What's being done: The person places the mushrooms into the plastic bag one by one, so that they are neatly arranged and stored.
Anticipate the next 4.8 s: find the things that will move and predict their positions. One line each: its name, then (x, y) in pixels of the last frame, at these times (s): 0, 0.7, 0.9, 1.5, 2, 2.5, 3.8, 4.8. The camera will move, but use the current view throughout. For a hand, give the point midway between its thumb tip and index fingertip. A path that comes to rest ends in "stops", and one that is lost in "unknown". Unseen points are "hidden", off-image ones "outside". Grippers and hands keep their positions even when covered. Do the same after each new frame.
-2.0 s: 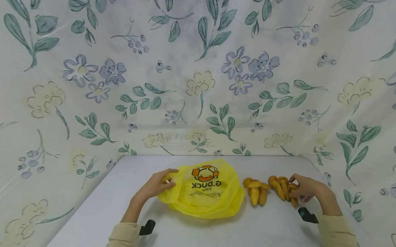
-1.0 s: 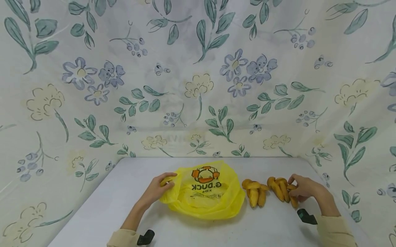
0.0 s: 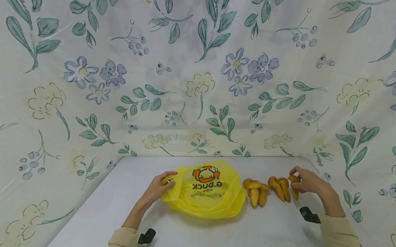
yellow-brown mushroom: (295, 186) (289, 180) (287, 179) (280, 178) (274, 178) (269, 177) (255, 171) (240, 172)
right hand: (280, 179) (274, 175) (272, 175) (265, 175) (260, 175) (254, 174) (240, 167) (227, 168)

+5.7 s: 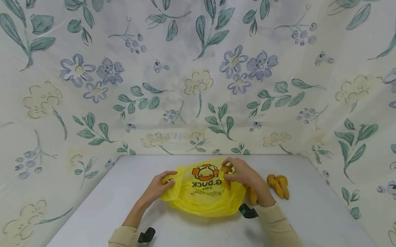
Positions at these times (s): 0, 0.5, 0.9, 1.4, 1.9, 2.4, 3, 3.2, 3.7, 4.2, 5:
yellow-brown mushroom: (227, 175) (220, 176) (216, 177) (207, 179) (201, 181) (197, 182) (194, 186) (193, 186) (192, 188) stops
right hand: (213, 171) (205, 172) (202, 173) (193, 174) (188, 176) (183, 177) (180, 180) stops

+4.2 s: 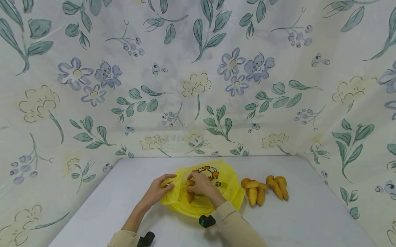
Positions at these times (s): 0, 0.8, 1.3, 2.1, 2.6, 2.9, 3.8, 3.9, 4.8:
right hand: (177, 184) (179, 182) (182, 182) (191, 179) (199, 178) (206, 175) (224, 173) (226, 174) (240, 174)

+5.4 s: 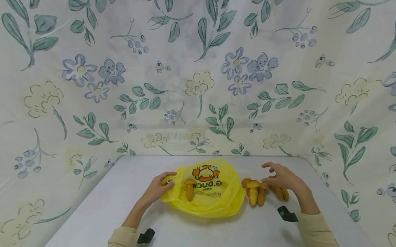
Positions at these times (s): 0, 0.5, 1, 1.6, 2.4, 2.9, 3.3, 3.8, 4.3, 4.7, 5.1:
yellow-brown mushroom: (285, 193) (285, 193) (285, 193) (285, 193) (284, 187) stops
right hand: (251, 173) (258, 175) (261, 176) (266, 178) (269, 183) stops

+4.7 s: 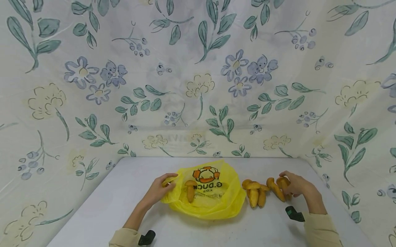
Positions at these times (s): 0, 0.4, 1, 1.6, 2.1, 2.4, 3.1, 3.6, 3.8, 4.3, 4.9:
yellow-brown mushroom: (285, 187) (285, 185) (285, 182) (283, 179) (281, 177) (280, 175) (277, 173) (270, 174) (268, 174) (264, 175) (259, 177)
right hand: (270, 183) (270, 182) (271, 178) (269, 175) (267, 174) (267, 172) (262, 170) (255, 171) (254, 172) (250, 174) (244, 175)

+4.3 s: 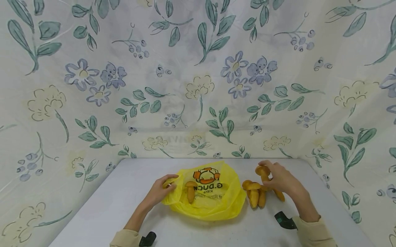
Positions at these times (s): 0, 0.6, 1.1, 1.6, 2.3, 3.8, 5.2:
yellow-brown mushroom: (264, 176) (259, 178) (254, 180) (251, 181) (245, 180) (229, 179) (220, 179)
right hand: (250, 174) (245, 176) (240, 178) (238, 178) (231, 177) (216, 176) (207, 175)

